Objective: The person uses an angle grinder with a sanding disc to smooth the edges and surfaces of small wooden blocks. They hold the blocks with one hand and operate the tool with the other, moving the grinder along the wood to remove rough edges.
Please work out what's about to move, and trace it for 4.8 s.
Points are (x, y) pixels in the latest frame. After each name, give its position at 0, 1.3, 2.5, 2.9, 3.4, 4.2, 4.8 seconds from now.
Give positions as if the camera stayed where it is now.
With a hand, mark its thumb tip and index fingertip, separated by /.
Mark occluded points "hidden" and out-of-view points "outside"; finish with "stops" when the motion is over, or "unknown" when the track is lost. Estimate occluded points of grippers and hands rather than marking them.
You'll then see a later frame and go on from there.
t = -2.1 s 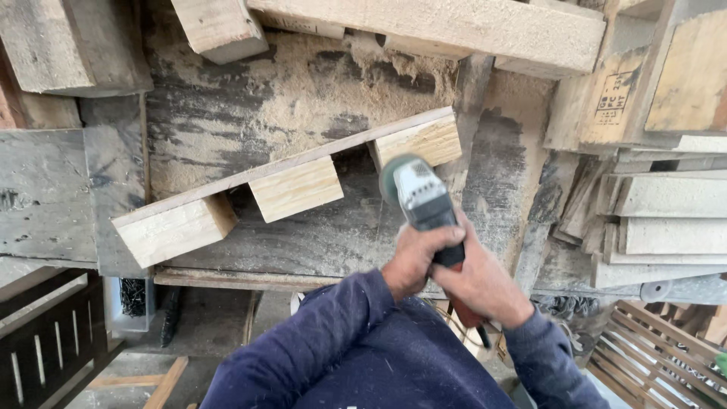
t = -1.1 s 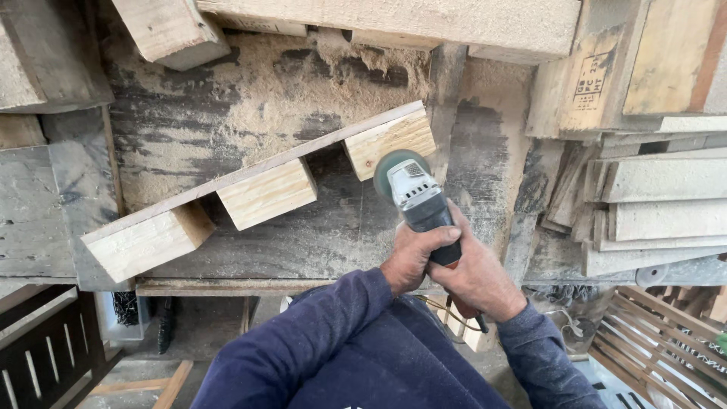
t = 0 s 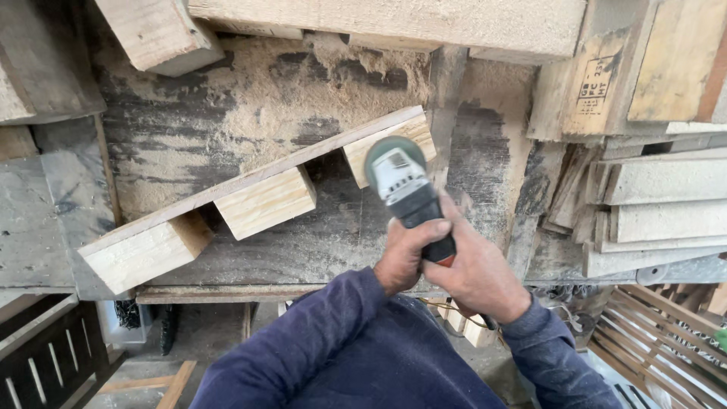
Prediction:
red and black angle grinder: (423, 218) (466, 217) (444, 229) (446, 231) (418, 202) (449, 193) (481, 189)
left hand: (447, 224)/(450, 207) (487, 225)/(485, 209) (466, 241)/(463, 222) (469, 240)/(464, 220) (441, 205)/(441, 193) (473, 200)/(470, 185) (503, 194)/(503, 181)
right hand: (427, 261)/(449, 187) (455, 256)/(487, 186) (439, 273)/(468, 201) (441, 271)/(469, 202) (423, 247)/(438, 171) (446, 235)/(471, 161) (473, 228)/(505, 158)

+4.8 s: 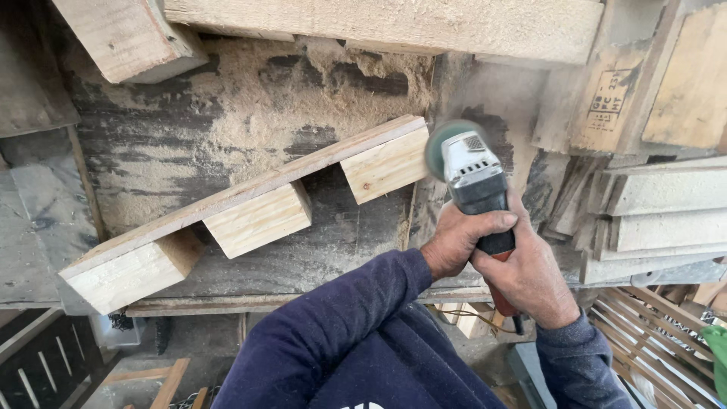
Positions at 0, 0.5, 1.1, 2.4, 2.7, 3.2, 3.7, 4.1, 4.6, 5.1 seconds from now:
red and black angle grinder: (485, 211) (396, 235) (475, 208) (472, 218) (484, 224) (424, 242) (478, 209) (395, 228) (445, 239) (449, 225)
left hand: (508, 219)/(507, 202) (423, 239)/(423, 219) (499, 218)/(498, 199) (496, 228)/(494, 208) (507, 233)/(506, 216) (446, 251)/(445, 231) (498, 220)/(497, 203) (419, 233)/(420, 213) (470, 239)/(463, 217) (477, 233)/(473, 214)
right hand: (475, 254)/(511, 180) (404, 281)/(423, 198) (465, 253)/(498, 180) (463, 261)/(498, 185) (469, 263)/(503, 198) (427, 291)/(448, 210) (464, 255)/(506, 182) (399, 275)/(420, 194) (439, 277)/(470, 198) (445, 267)/(474, 191)

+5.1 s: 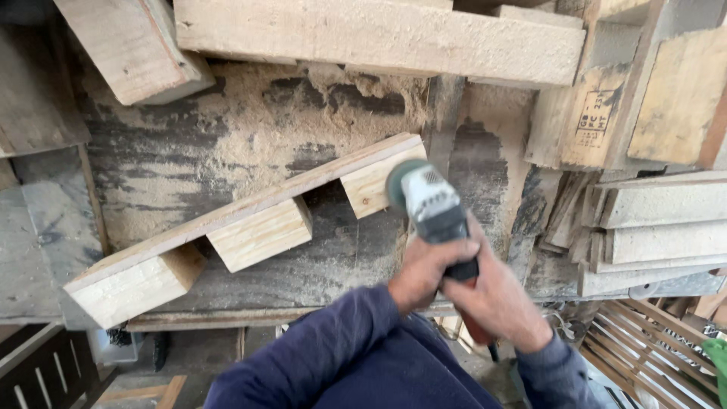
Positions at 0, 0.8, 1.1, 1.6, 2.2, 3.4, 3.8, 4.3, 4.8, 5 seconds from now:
red and black angle grinder: (448, 236) (431, 245) (410, 265) (463, 301) (435, 310) (385, 336) (381, 338) (375, 333) (382, 325) (400, 317)
wooden slat with three blocks: (257, 227) (257, 227) (257, 227) (257, 227) (257, 227) (271, 196) (261, 233) (243, 228) (244, 221) (215, 233)
left hand: (475, 244)/(471, 226) (455, 248)/(453, 231) (429, 265)/(428, 249) (487, 333)/(483, 295) (411, 400)/(405, 320) (263, 245)/(241, 179) (204, 218)/(255, 227) (241, 259)/(206, 205) (260, 247)/(231, 201) (238, 263)/(187, 221)
right hand: (444, 278)/(471, 203) (427, 293)/(442, 214) (413, 318)/(424, 238) (442, 336)/(464, 294) (430, 311)/(432, 285) (384, 350)/(379, 321) (380, 347)/(373, 320) (371, 346)/(362, 317) (378, 337)/(364, 312) (398, 329)/(382, 305)

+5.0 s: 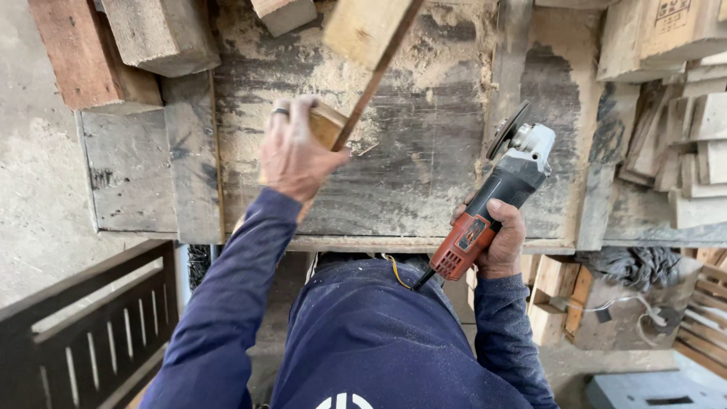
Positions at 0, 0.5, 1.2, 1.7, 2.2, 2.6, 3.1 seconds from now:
red and black angle grinder: (495, 199) (526, 176) (513, 165) (474, 175) (482, 192) (495, 200) (547, 223)
wooden slat with three blocks: (324, 127) (288, 124) (345, 120) (354, 128) (370, 126) (352, 131) (353, 155)
left hand: (343, 152)/(308, 104) (292, 101)/(205, 110) (348, 151)/(302, 113) (350, 146)/(344, 101) (374, 152)/(357, 105) (358, 161)/(350, 111) (360, 184)/(348, 134)
right hand: (496, 205)/(473, 196) (529, 186)/(511, 173) (514, 176)/(496, 164) (473, 185)/(461, 167) (476, 204)/(464, 185) (490, 212)/(473, 195) (532, 231)/(531, 210)

